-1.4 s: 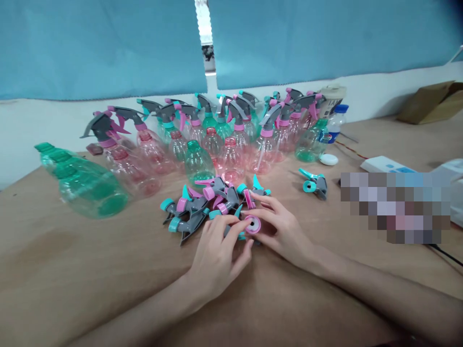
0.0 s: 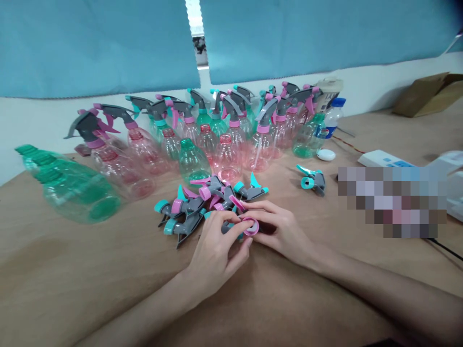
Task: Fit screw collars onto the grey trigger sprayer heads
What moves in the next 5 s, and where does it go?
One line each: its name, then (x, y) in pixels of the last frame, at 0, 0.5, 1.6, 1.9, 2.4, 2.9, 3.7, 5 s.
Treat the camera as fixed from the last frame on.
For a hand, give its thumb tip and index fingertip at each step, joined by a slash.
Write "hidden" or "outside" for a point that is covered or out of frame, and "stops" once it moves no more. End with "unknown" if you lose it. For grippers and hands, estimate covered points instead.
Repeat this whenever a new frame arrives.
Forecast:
white gasket disc: (251, 227) (248, 230) (247, 230) (246, 238) (234, 225) (235, 230) (240, 234) (244, 232)
left hand: (244, 237)/(254, 226) (245, 236)/(249, 229) (252, 238)/(242, 240) (244, 235)/(237, 240) (227, 225)/(227, 231) (236, 229)/(238, 223) (243, 236)/(249, 231) (246, 239)/(247, 233)
right hand: (248, 232)/(240, 219) (247, 236)/(237, 223) (244, 239)/(236, 224) (245, 233)/(238, 218) (240, 241)/(236, 223) (242, 239)/(237, 222) (246, 233)/(238, 222) (243, 241)/(235, 222)

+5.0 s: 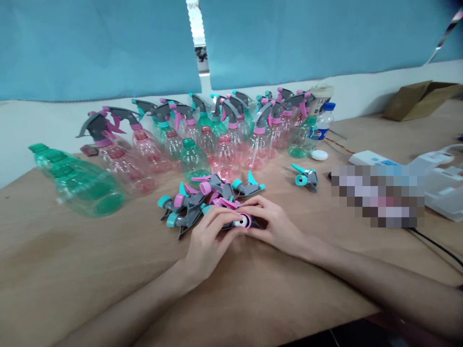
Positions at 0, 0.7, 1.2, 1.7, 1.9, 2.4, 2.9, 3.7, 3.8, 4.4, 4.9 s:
grey sprayer head with pink collar: (248, 220) (248, 219) (251, 217) (250, 217) (251, 217) (251, 219) (251, 221) (288, 177) (283, 182) (291, 177) (311, 188)
left hand: (243, 227)/(244, 222) (239, 224)/(246, 224) (245, 233)/(247, 228) (247, 234)/(248, 227) (248, 234)/(249, 226) (247, 238)/(250, 231) (248, 238)/(253, 232) (229, 217)/(236, 217) (230, 218)/(237, 217) (233, 220)/(239, 220) (234, 221)/(240, 222)
right hand: (241, 231)/(233, 214) (240, 233)/(234, 214) (242, 229)/(235, 211) (243, 227)/(235, 210) (243, 226)/(236, 210) (241, 231)/(235, 214) (241, 232)/(236, 215) (280, 179)/(283, 171) (277, 184)/(283, 172) (262, 195)/(277, 188) (255, 200)/(264, 184)

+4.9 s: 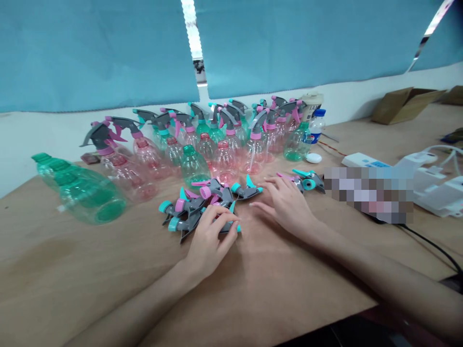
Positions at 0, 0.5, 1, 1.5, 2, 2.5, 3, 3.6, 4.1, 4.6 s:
grey sprayer head with teal collar: (247, 192) (247, 193) (254, 202) (256, 209) (253, 204) (247, 211) (244, 216) (244, 219) (242, 221) (243, 223)
white gasket disc: hidden hidden hidden hidden (249, 204) (246, 212) (243, 218) (242, 222) stops
right hand: (254, 203)/(262, 187) (248, 210)/(254, 190) (245, 212)/(248, 196) (254, 215)/(246, 203) (252, 209)/(247, 201) (245, 221)/(244, 210) (245, 226)/(237, 212) (243, 229)/(237, 216) (241, 229)/(236, 218) (241, 231)/(236, 220)

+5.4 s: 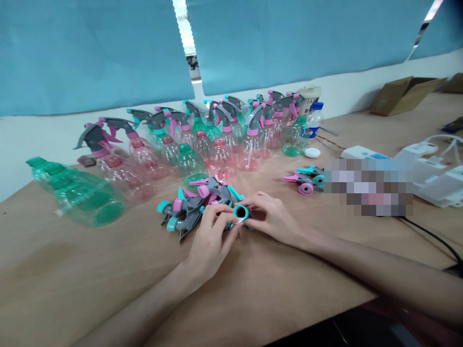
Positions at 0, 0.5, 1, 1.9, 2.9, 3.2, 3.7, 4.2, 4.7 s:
grey sprayer head with teal collar: (243, 211) (244, 211) (244, 213) (243, 214) (245, 219) (244, 221) (245, 217) stops
left hand: (236, 224)/(239, 223) (240, 227)/(241, 226) (239, 225)/(239, 225) (236, 223)/(243, 222) (232, 223)/(236, 222) (235, 221)/(240, 219) (236, 225)/(243, 223) (240, 229)/(243, 227) (242, 231)/(247, 228)
right hand: (244, 219)/(238, 211) (245, 218)/(236, 209) (242, 222)/(237, 214) (243, 222)/(237, 211) (241, 230)/(237, 217) (241, 233)/(238, 220) (243, 229)/(237, 217) stops

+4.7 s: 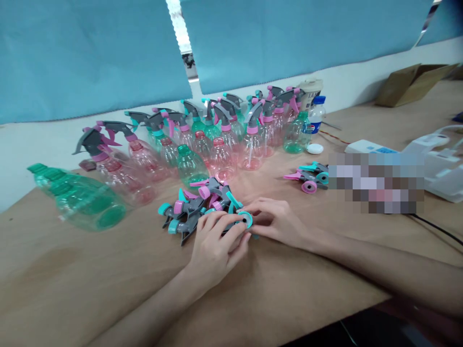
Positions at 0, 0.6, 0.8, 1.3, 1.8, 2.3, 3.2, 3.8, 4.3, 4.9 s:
grey sprayer head with teal collar: (247, 218) (247, 218) (246, 218) (286, 167) (297, 166) stops
grey sprayer head with teal collar: hidden hidden hidden (231, 226) (230, 225) (238, 229) (247, 229) (259, 243) (235, 221) (245, 222)
left hand: (244, 233)/(249, 230) (247, 236)/(251, 227) (243, 233)/(249, 228) (241, 229)/(237, 215) (239, 227)/(234, 212) (252, 240)/(252, 237) (261, 258)/(262, 265) (249, 243)/(256, 222) (241, 229)/(240, 214) (250, 234)/(244, 221)
right hand: (246, 228)/(240, 216) (245, 229)/(239, 215) (245, 228)/(238, 216) (280, 173)/(276, 160) (250, 214)/(246, 213) (248, 215)/(245, 216) (251, 237)/(240, 225) (256, 248)/(244, 237) (259, 194)/(256, 192) (246, 234)/(241, 223)

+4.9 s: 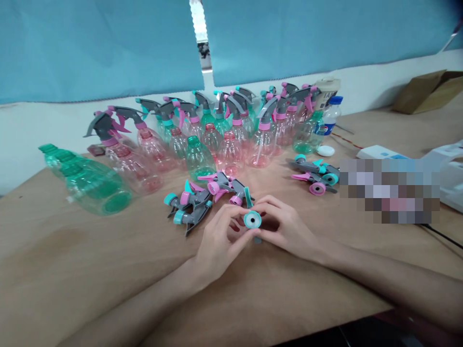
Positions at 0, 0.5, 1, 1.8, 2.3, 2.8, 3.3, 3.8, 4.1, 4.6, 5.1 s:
grey sprayer head with teal collar: (252, 218) (252, 217) (260, 205) (260, 206) (260, 204) (261, 207) (260, 208) (259, 210) (259, 211) (258, 212) (256, 215)
left hand: (257, 230)/(251, 216) (253, 229)/(250, 219) (252, 232)/(252, 213) (254, 229)/(259, 210) (254, 225)/(256, 211) (259, 232)/(262, 212) (248, 223)/(254, 211) (247, 222)/(253, 211) (249, 222)/(254, 213) (247, 219)/(250, 216) (249, 223)/(250, 221)
right hand: (252, 230)/(248, 218) (253, 229)/(246, 215) (262, 212)/(251, 201) (258, 213)/(249, 201) (260, 210)/(252, 199) (259, 212)/(249, 202) (257, 215)/(249, 201) (256, 217)/(248, 202) (255, 218)/(248, 203) (255, 219)/(248, 206) (254, 223)/(247, 211)

